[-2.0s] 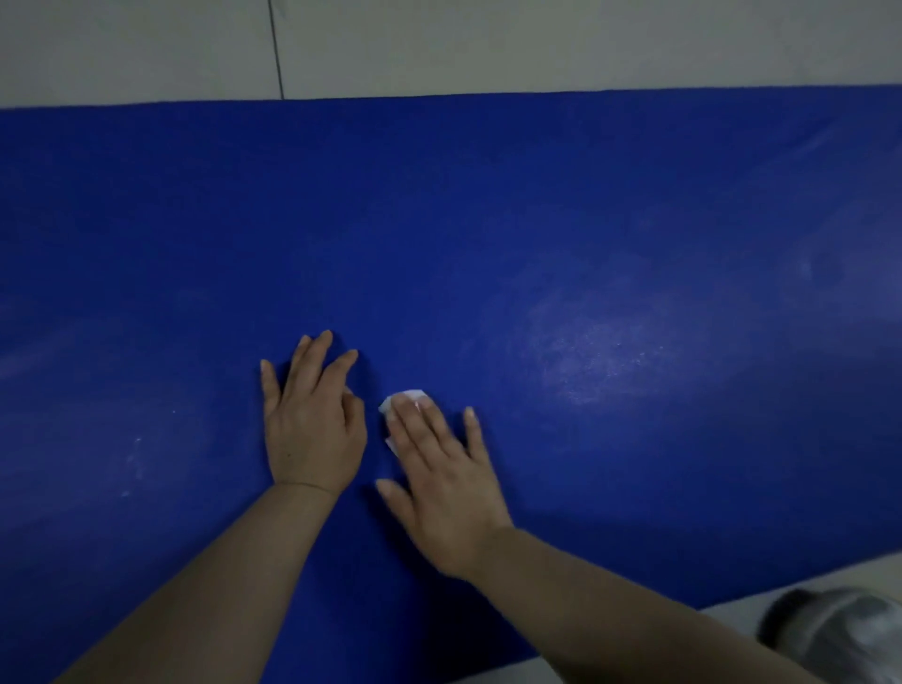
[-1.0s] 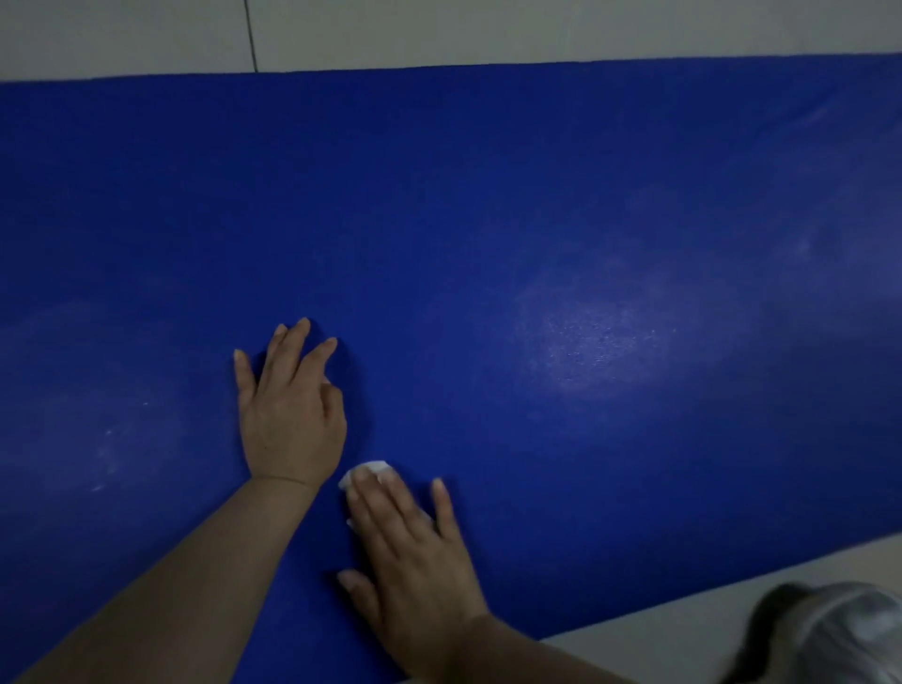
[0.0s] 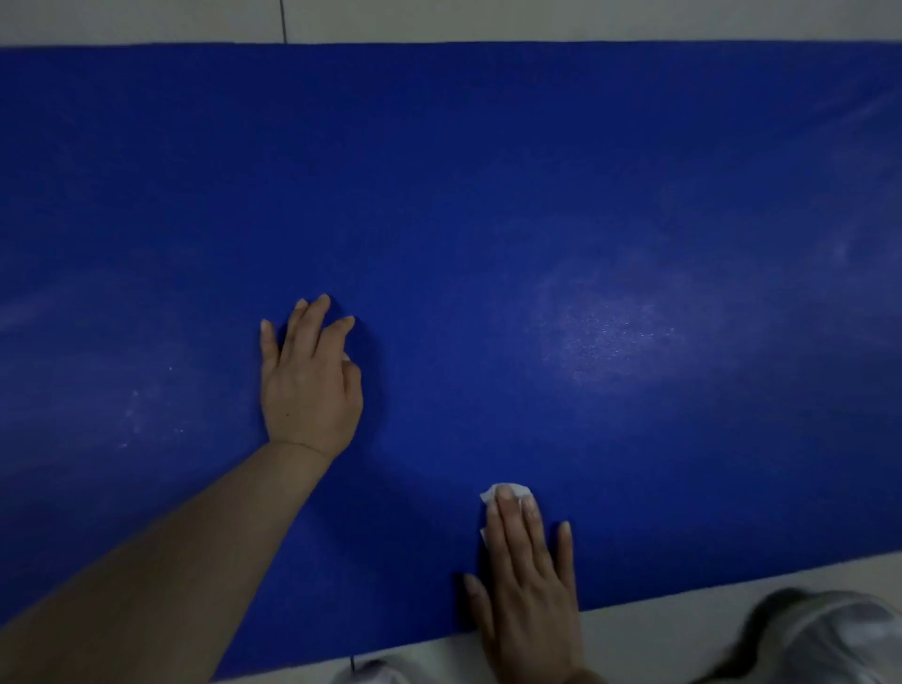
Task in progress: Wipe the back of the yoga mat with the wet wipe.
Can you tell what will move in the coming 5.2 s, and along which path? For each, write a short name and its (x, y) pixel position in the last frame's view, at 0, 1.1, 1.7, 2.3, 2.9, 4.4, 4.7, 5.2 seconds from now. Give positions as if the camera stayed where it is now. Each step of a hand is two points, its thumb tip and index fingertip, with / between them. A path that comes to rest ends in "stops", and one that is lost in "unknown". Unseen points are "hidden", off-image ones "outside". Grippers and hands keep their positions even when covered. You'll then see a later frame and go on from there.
white wet wipe: (506, 508) (514, 505) (520, 535) (408, 536) (487, 553) (421, 554) (646, 499) (611, 489)
left hand: (331, 356)/(338, 322) (391, 492)/(391, 426) (379, 497)/(393, 423) (370, 498)/(381, 443) (370, 503)/(377, 442) (371, 509)/(369, 442) stops
right hand: (470, 557)/(495, 487) (510, 577)/(504, 503) (506, 560)/(503, 487) (399, 627)/(397, 544) (475, 641)/(476, 555) (455, 597)/(421, 540) (656, 539)/(648, 481) (630, 550)/(613, 477)

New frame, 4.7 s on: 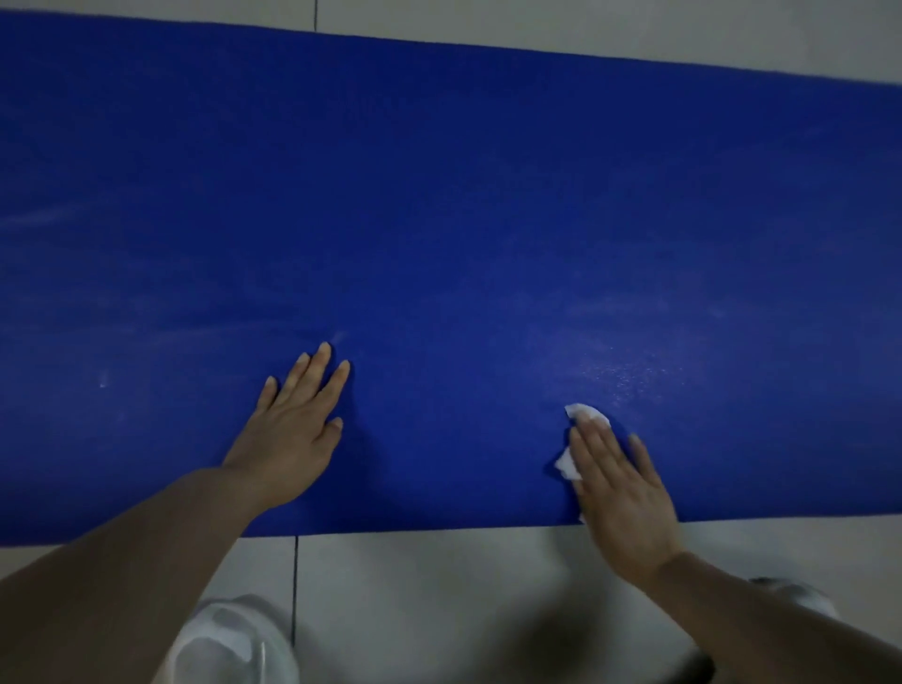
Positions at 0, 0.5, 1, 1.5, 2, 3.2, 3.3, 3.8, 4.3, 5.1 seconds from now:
white wet wipe: (582, 437) (554, 430) (611, 435) (611, 433) (672, 262) (670, 68) (683, 72) (612, 70) (667, 76) (578, 95)
left hand: (335, 411)/(334, 350) (335, 412)/(331, 351) (344, 407)/(342, 348) (505, 355)/(517, 308) (575, 141)/(555, 102) (565, 150)/(544, 133) (562, 152)/(543, 135) (562, 148)/(541, 136) (562, 142)/(542, 132) (562, 152)/(547, 127)
right hand: (589, 476)/(585, 420) (567, 490)/(554, 414) (617, 530)/(607, 435) (608, 452)/(586, 436) (650, 260)/(661, 271) (668, 63)/(675, 61) (679, 68)/(691, 62) (612, 80)/(608, 57) (662, 83)/(668, 61) (573, 107)/(569, 80)

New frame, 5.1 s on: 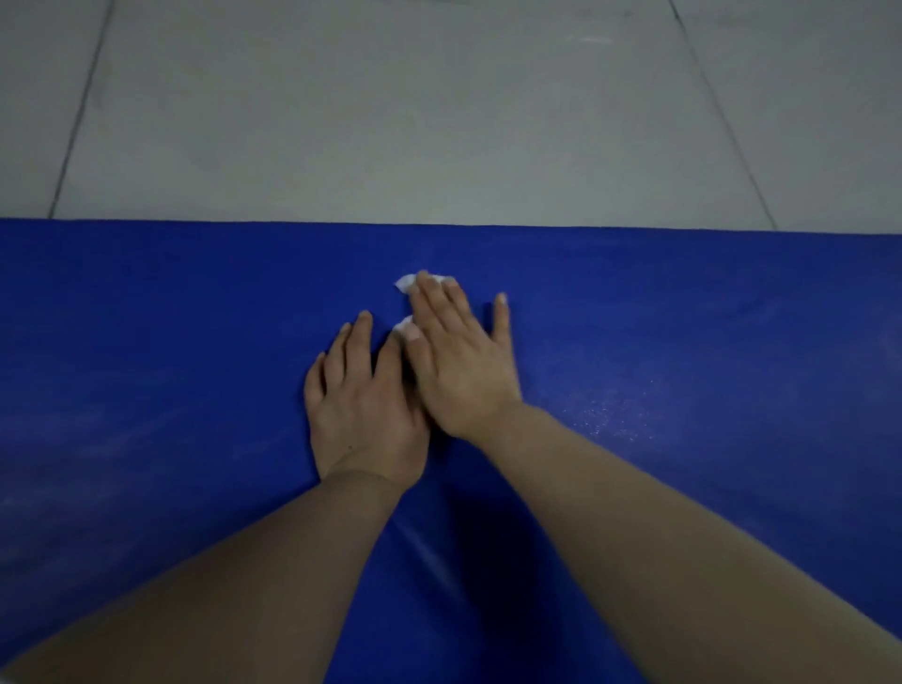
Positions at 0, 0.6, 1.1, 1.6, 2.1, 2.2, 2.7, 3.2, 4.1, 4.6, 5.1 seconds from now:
white wet wipe: (421, 299) (510, 325) (505, 344) (440, 370) (437, 372) (463, 365) (535, 387) (534, 437) (646, 460) (614, 577) (526, 587)
left hand: (407, 377)/(390, 331) (401, 372)/(388, 330) (401, 372)/(388, 326) (402, 369)/(387, 318) (357, 404)/(347, 350) (362, 402)/(353, 346) (361, 401)/(351, 346) (361, 399)/(352, 344) (365, 559)/(383, 504) (374, 576)/(391, 510) (378, 566)/(392, 505)
right hand: (411, 322)/(411, 274) (501, 348)/(503, 300) (501, 369)/(508, 319) (437, 402)/(436, 351) (428, 412)/(432, 359) (462, 397)/(467, 344) (528, 417)/(530, 368) (521, 471)/(529, 415) (621, 479)/(659, 440) (584, 614)/(619, 550) (497, 635)/(530, 555)

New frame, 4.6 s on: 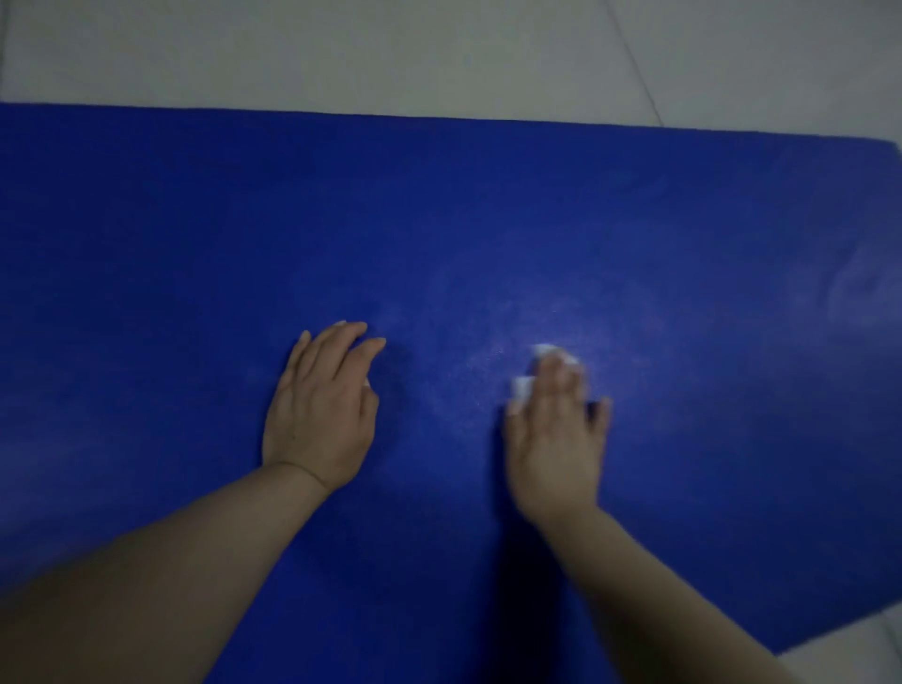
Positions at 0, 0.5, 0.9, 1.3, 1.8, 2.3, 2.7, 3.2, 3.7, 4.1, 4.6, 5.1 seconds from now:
white wet wipe: (545, 371) (479, 380) (556, 408) (646, 427) (595, 447) (600, 472) (696, 509) (585, 552) outside outside (591, 646) (500, 622)
left hand: (358, 375)/(365, 342) (360, 372)/(366, 341) (355, 369)/(364, 343) (356, 368)/(365, 339) (362, 487)/(368, 441) (374, 484)/(370, 439) (374, 483)/(368, 439) (373, 477)/(374, 435) (364, 484)/(364, 429) stops
right hand: (524, 395)/(549, 357) (459, 410)/(481, 364) (535, 431)/(565, 393) (623, 444)/(653, 407) (568, 477)/(598, 430) (571, 499)/(606, 453) (670, 535)/(700, 485) (586, 592)/(576, 523) outside/(331, 659) outside outside/(575, 614) (495, 669)/(491, 580)

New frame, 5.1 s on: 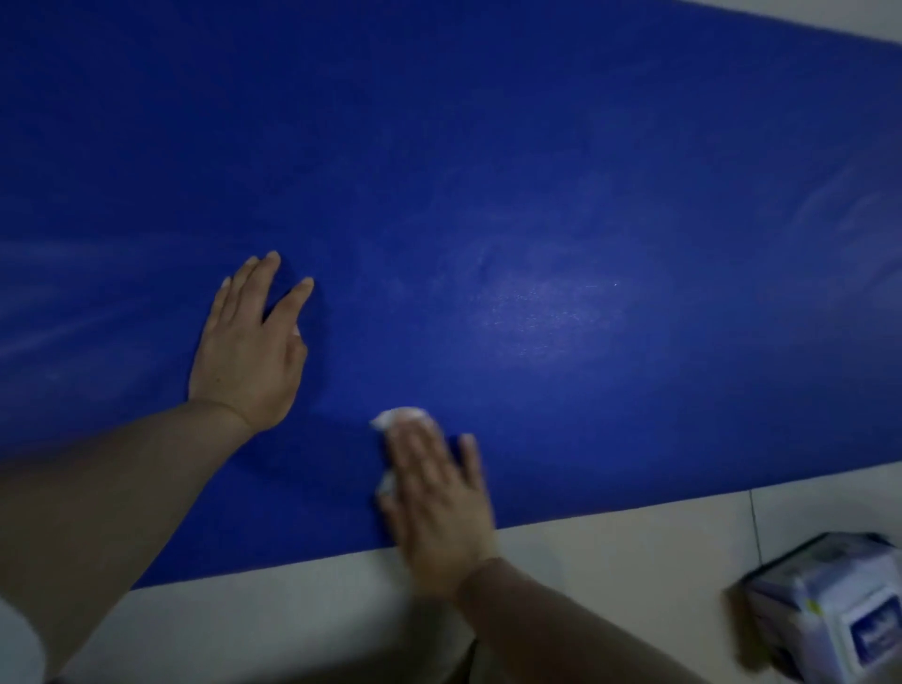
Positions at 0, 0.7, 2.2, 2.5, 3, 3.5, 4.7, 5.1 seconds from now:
white wet wipe: (400, 444) (641, 435) (641, 199) (578, 175) (640, 80) (740, 29) (707, 97) (793, 138)
left hand: (289, 322)/(294, 277) (367, 294)/(377, 275) (536, 187)/(525, 156) (528, 173)/(522, 147) (517, 121)/(506, 82) (536, 98)/(504, 77) (521, 113)/(505, 71) (524, 107)/(508, 64)
right hand: (390, 478)/(397, 411) (625, 384)/(621, 359) (639, 232)/(628, 213) (548, 206)/(560, 180) (620, 87)/(619, 62) (720, 30)/(729, 16) (696, 92)/(692, 88) (775, 125)/(772, 126)

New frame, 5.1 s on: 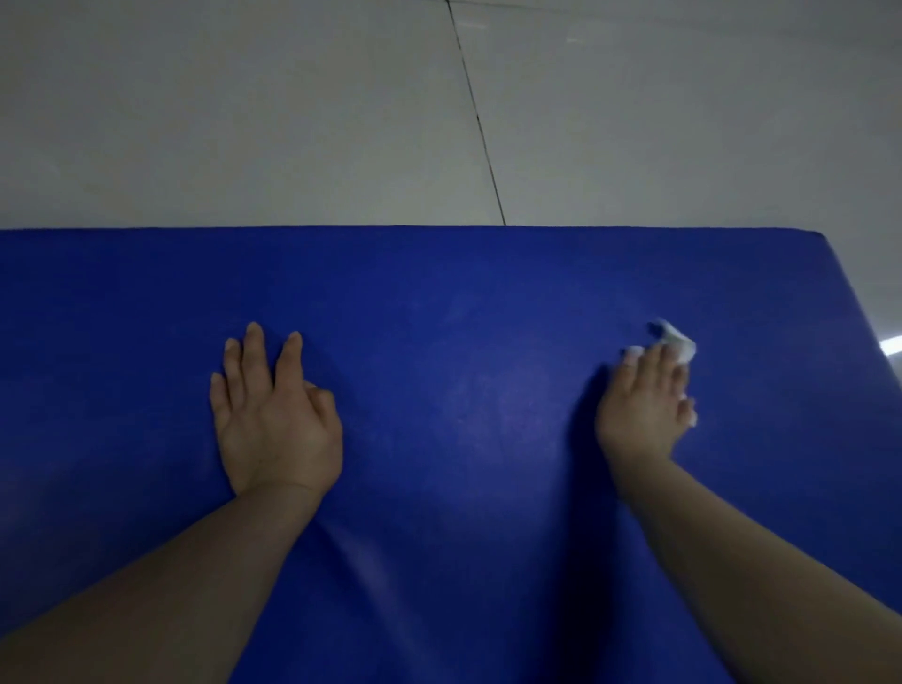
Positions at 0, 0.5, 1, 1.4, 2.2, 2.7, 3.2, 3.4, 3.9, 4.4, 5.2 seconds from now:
white wet wipe: (665, 367) (673, 402) (613, 435) (556, 461) (442, 643) (471, 626) outside outside (666, 556) outside outside
left hand: (300, 384)/(282, 334) (294, 460)/(302, 422) (282, 528)/(288, 475) (286, 523)/(290, 473) (295, 515)/(292, 466) (297, 511)/(292, 465) (308, 510)/(288, 464) (311, 508)/(289, 461) outside/(292, 674) outside outside/(285, 683)
right hand: (638, 356)/(643, 345) (637, 398)/(638, 375) (572, 452)/(587, 414) (513, 482)/(519, 426) outside/(404, 629) (433, 678)/(430, 606) outside/(445, 675) outside/(642, 650) (624, 567)/(636, 527) outside/(642, 678) outside

